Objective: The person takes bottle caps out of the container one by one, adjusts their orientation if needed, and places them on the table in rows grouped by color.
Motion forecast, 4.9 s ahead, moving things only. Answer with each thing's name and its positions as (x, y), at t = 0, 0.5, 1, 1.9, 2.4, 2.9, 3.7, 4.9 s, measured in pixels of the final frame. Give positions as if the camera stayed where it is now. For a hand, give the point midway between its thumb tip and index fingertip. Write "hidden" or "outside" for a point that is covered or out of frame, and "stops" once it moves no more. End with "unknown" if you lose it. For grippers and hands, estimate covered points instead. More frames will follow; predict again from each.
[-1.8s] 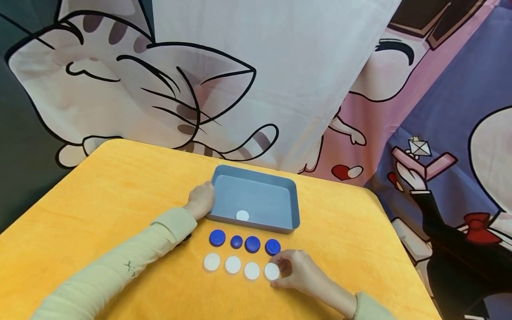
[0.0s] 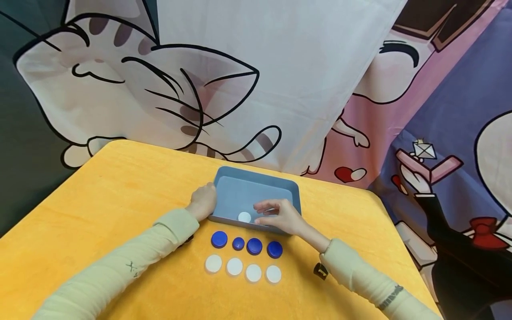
white bottle cap: (245, 217) (245, 217) (245, 217) (244, 217) (245, 217) (246, 217) (261, 209) (297, 256)
right hand: (254, 215) (248, 208) (247, 215) (243, 219) (244, 219) (245, 219) (260, 213) (296, 259)

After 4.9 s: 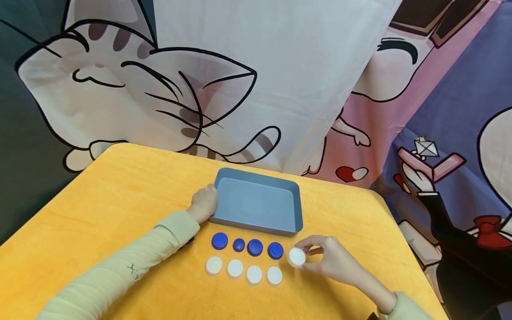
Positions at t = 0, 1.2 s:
white bottle cap: (297, 257) (294, 278)
right hand: (296, 260) (292, 282)

